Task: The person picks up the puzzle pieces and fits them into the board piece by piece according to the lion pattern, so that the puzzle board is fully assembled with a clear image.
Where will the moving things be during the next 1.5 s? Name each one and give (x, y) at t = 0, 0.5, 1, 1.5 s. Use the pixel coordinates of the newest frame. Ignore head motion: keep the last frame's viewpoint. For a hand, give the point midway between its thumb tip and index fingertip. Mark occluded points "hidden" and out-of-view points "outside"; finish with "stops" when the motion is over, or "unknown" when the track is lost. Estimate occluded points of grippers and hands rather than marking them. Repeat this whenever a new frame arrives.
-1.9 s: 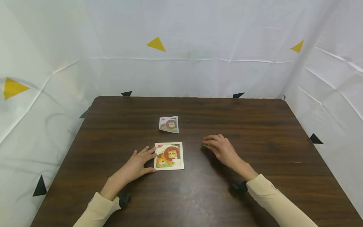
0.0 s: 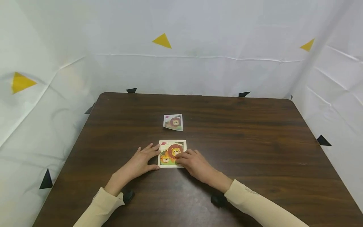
right hand: (179, 162) (179, 162) (177, 166) (176, 169)

